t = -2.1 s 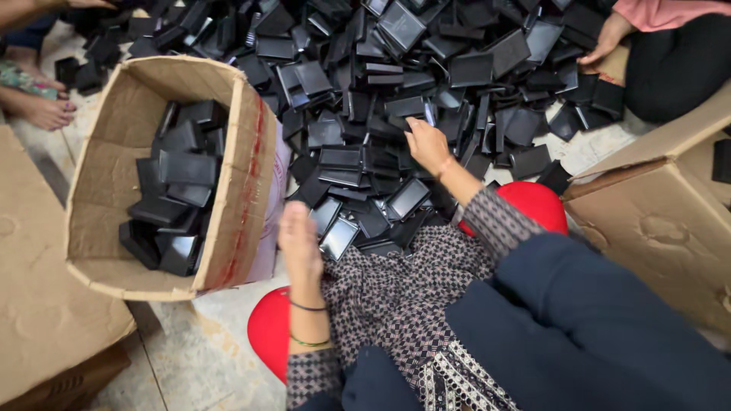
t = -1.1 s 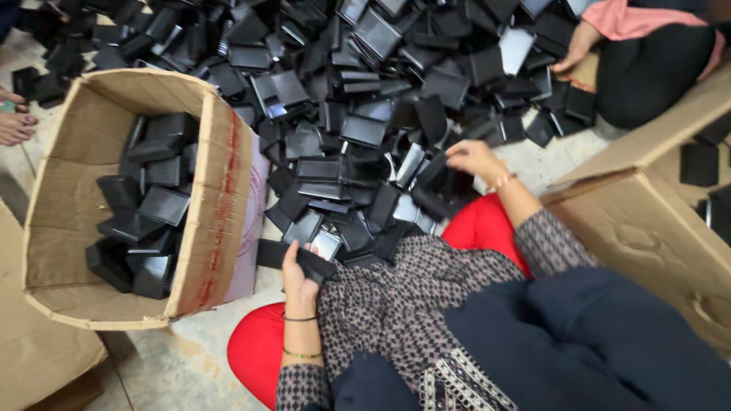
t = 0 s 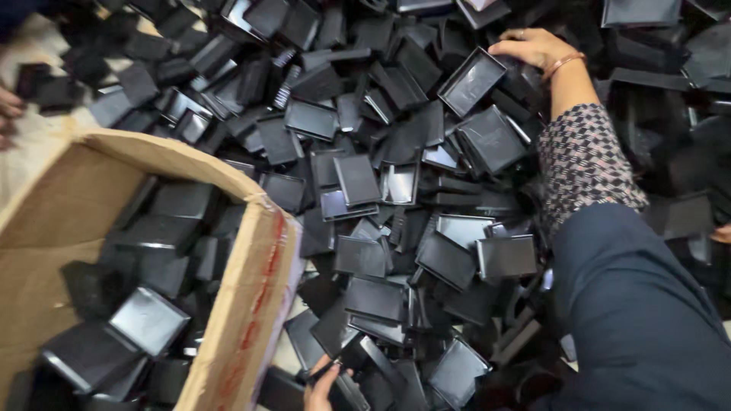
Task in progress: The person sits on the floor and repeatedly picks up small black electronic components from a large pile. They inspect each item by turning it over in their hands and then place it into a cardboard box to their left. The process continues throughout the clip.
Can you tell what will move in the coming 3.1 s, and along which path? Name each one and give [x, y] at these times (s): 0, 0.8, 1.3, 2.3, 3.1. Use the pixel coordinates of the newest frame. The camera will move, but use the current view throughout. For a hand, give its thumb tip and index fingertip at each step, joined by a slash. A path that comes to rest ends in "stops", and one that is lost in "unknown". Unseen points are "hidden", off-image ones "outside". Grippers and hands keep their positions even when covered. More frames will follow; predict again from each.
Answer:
left hand: [333, 365]/[336, 351] [334, 343]/[338, 334] [353, 333]/[351, 328] [398, 381]/[385, 368] [381, 352]/[377, 355]
right hand: [491, 50]/[498, 47] [488, 227]/[486, 213] [479, 308]/[455, 269] [256, 158]/[247, 120] [427, 252]/[419, 229]

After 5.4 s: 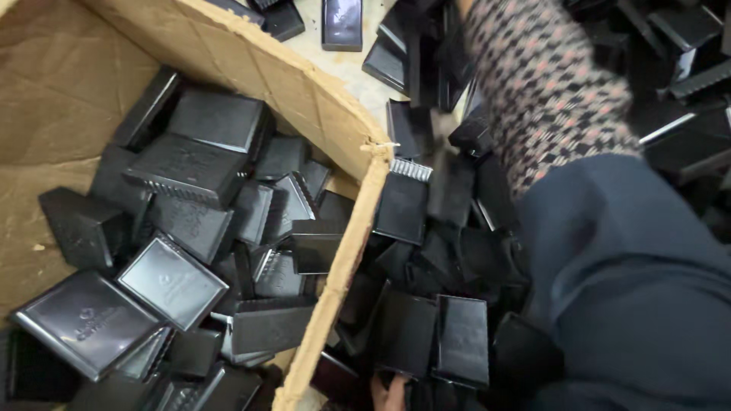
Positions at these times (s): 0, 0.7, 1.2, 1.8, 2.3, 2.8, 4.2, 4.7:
left hand: [398, 356]/[384, 343] [389, 310]/[390, 292] [400, 334]/[394, 319] [398, 330]/[394, 314] [377, 270]/[384, 256] [407, 278]/[386, 253] outside outside
right hand: [391, 82]/[372, 30] [556, 311]/[493, 266] [335, 50]/outside [443, 91]/[408, 68] [508, 275]/[474, 251] [574, 336]/[542, 304] outside outside

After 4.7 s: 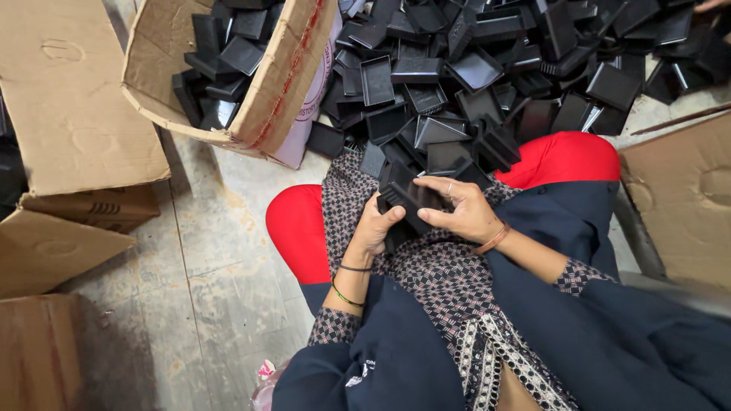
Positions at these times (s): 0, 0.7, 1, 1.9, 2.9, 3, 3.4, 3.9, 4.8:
black plastic case: [409, 199] [404, 168] [416, 172] [207, 11] stops
black plastic case: hidden hidden hidden [383, 185] [411, 128] [399, 137] [402, 134] [402, 157] outside
left hand: [402, 209]/[404, 188] [402, 191]/[400, 177] [408, 193]/[395, 177] [374, 149]/[371, 139] [363, 117]/[399, 105] [356, 117]/[389, 105] [359, 115]/[397, 106] [391, 125]/[379, 140] [337, 136]/[313, 127]
right hand: [425, 213]/[419, 182] [421, 189]/[413, 166] [425, 173]/[424, 150] [455, 124]/[460, 121] [422, 146]/[423, 112] [411, 160]/[410, 127] [412, 159]/[412, 126] [417, 171]/[417, 146] [388, 164]/[393, 141]

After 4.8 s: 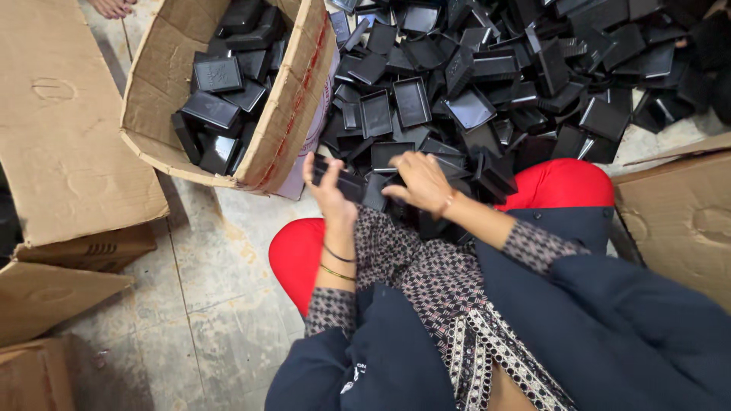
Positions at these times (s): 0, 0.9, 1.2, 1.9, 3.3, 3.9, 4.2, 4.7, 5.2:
black plastic case: [338, 179] [386, 180] [391, 179] [196, 56] hidden hidden hidden hidden hidden
black plastic case: hidden hidden hidden hidden [393, 180] [380, 192] [341, 156] hidden hidden
black plastic case: hidden hidden hidden hidden hidden hidden hidden [386, 190] [313, 225]
left hand: [337, 168]/[312, 158] [343, 159]/[374, 144] [374, 162]/[371, 143] [240, 73]/[225, 69] [360, 173]/[379, 160] [335, 170]/[364, 171] [332, 146]/[300, 154] [381, 186]/[362, 181] [264, 206]/[288, 193]
right hand: [389, 194]/[393, 171] [411, 193]/[408, 161] [398, 201]/[395, 169] [415, 166]/[406, 160] [400, 204]/[400, 171] [399, 217]/[398, 183] [410, 188]/[411, 171] [408, 199]/[408, 183] [393, 199]/[370, 181]

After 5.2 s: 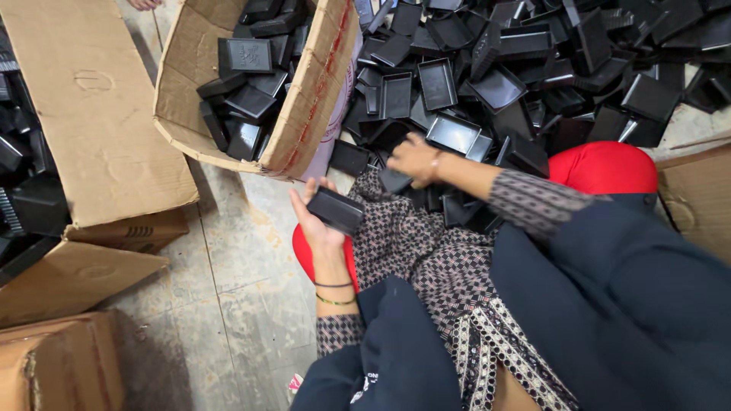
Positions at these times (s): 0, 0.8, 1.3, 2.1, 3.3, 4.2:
black plastic case: [336, 211] [398, 177] hidden hidden hidden hidden
black plastic case: hidden hidden hidden [403, 207] [416, 154] [267, 80]
left hand: [288, 192]/[311, 179] [358, 158]/[382, 154] [305, 82]/[267, 77] [390, 167]/[397, 164] [418, 148]/[402, 116] [355, 126]/[359, 118]
right hand: [415, 186]/[393, 167] [418, 203]/[415, 171] [412, 100]/[425, 96] [437, 150]/[434, 149] [437, 165]/[429, 149] [422, 127]/[427, 89]

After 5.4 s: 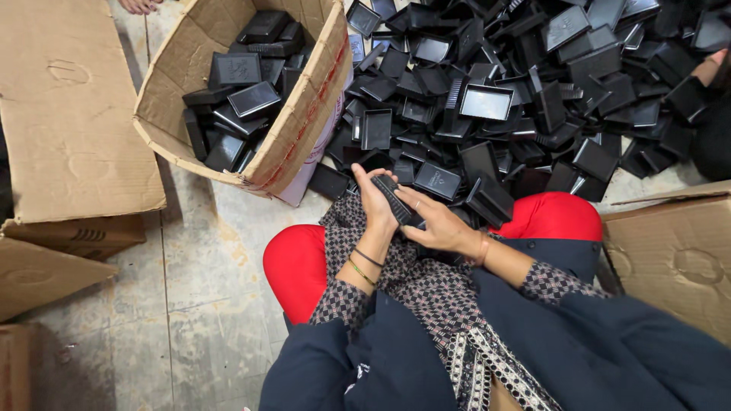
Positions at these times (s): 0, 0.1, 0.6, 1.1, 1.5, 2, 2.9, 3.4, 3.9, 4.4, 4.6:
black plastic case: [392, 200] [391, 200] [261, 96] [269, 53] stops
black plastic case: hidden hidden hidden [357, 196] [384, 236] [392, 189] [245, 105] hidden hidden hidden hidden
black plastic case half: hidden hidden hidden hidden hidden hidden hidden hidden [355, 223] [390, 216] [368, 222]
left hand: [352, 168]/[380, 172] [349, 170]/[378, 173] [285, 95]/[247, 105] [346, 176]/[341, 170] [356, 193]/[379, 201] [348, 163]/[380, 148] [245, 110]/[272, 109] [386, 183]/[362, 173] [338, 191]/[341, 190] [382, 182]/[384, 181] [356, 186]/[359, 185]
right hand: [404, 230]/[398, 191] [401, 228]/[399, 189] [424, 116]/[447, 109] [376, 188]/[383, 180] [398, 190]/[403, 182] [404, 203]/[407, 172] [417, 183]/[426, 162] [398, 206]/[397, 190] [408, 218]/[414, 199] [411, 189]/[415, 167] [401, 222]/[402, 203]

